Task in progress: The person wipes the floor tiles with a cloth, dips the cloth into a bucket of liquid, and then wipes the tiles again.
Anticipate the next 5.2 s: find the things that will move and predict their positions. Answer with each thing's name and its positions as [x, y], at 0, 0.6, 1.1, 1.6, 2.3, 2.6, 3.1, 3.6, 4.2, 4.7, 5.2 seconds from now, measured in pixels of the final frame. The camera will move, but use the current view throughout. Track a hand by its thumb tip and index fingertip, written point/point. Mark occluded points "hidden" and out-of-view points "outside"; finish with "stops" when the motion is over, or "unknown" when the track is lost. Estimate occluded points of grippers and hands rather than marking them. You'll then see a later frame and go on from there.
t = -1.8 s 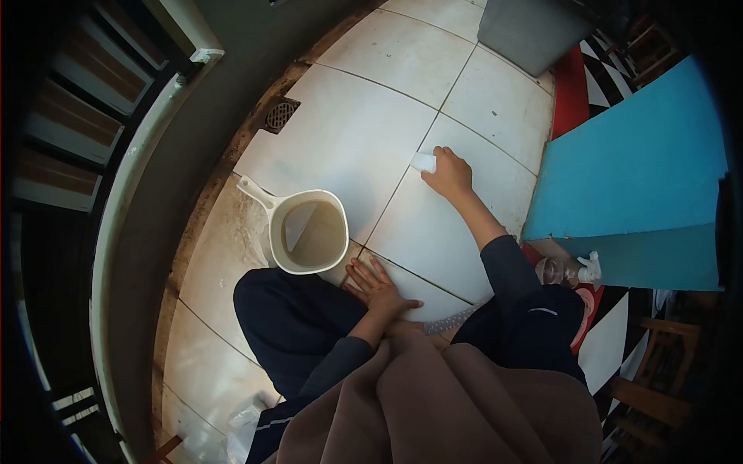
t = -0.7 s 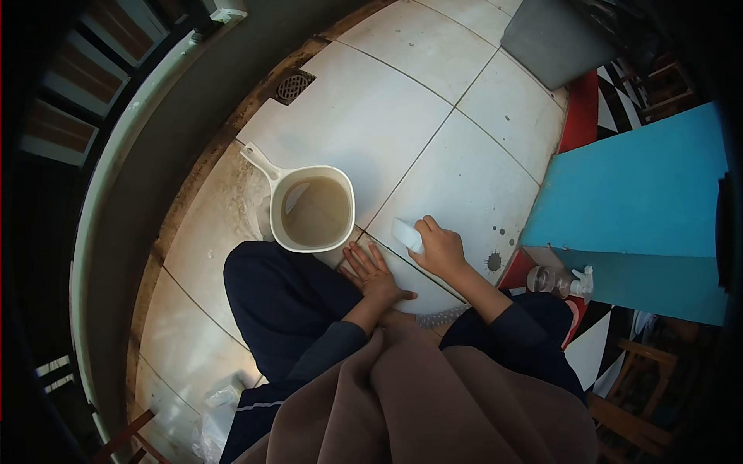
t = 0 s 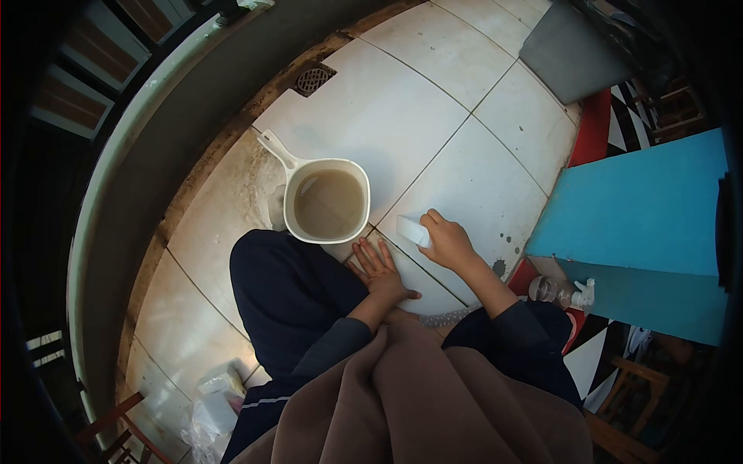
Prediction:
small white scrubbing sponge: [414, 232] [431, 247] [430, 239] [421, 226] [441, 243] [432, 226] [424, 244] [425, 250] [402, 234] [410, 234] [421, 251]
right hand: [423, 245]/[425, 226] [440, 261]/[444, 244] [438, 254]/[442, 236] [426, 241]/[433, 225] [445, 256]/[454, 241] [432, 238]/[442, 224] [437, 254]/[433, 237] [440, 262]/[435, 245] [416, 240]/[408, 223] [427, 242]/[421, 229] [435, 260]/[431, 243]

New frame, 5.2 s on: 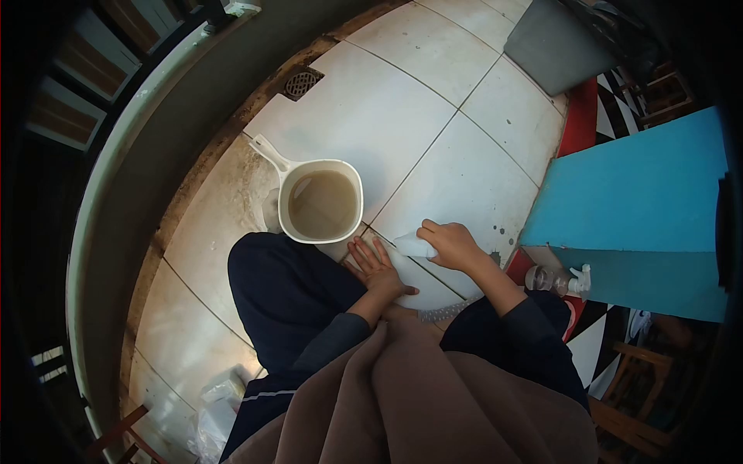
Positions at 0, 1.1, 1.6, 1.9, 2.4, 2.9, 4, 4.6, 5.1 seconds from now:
small white scrubbing sponge: [416, 246] [432, 259] [444, 265] [404, 227] [422, 245] [428, 255] [432, 259] [425, 256] [424, 256]
right hand: [430, 255]/[426, 238] [447, 268]/[442, 254] [460, 274]/[453, 259] [420, 238]/[416, 223] [441, 253]/[434, 241] [442, 264]/[440, 253] [451, 263]/[446, 259] [440, 256]/[437, 255] [439, 257]/[437, 258]

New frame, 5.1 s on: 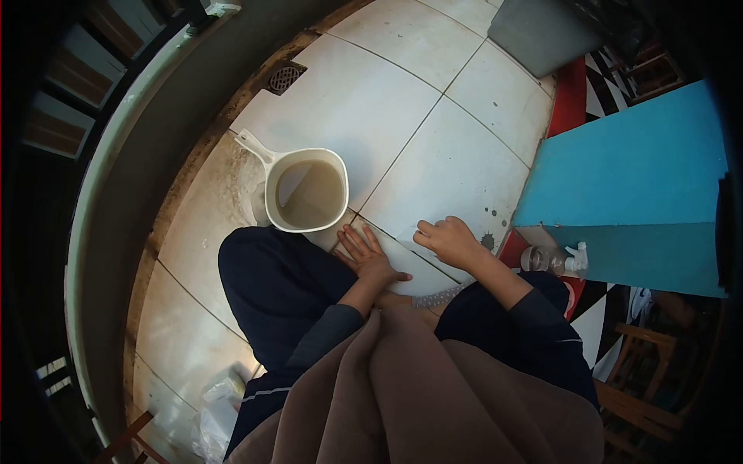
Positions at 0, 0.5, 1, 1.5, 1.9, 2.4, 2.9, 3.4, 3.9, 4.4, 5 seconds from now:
small white scrubbing sponge: [414, 240] [396, 227] [398, 226] [409, 198] [394, 191] [404, 178] [391, 185] [374, 212] [383, 203] [395, 184] [377, 206]
right hand: [429, 240]/[428, 241] [415, 224]/[409, 223] [418, 233]/[409, 220] [421, 210]/[421, 194] [402, 204]/[407, 189] [405, 193]/[413, 179] [393, 199]/[404, 184] [380, 225]/[388, 207] [391, 214]/[397, 198] [398, 200]/[407, 186] [389, 219]/[390, 203]

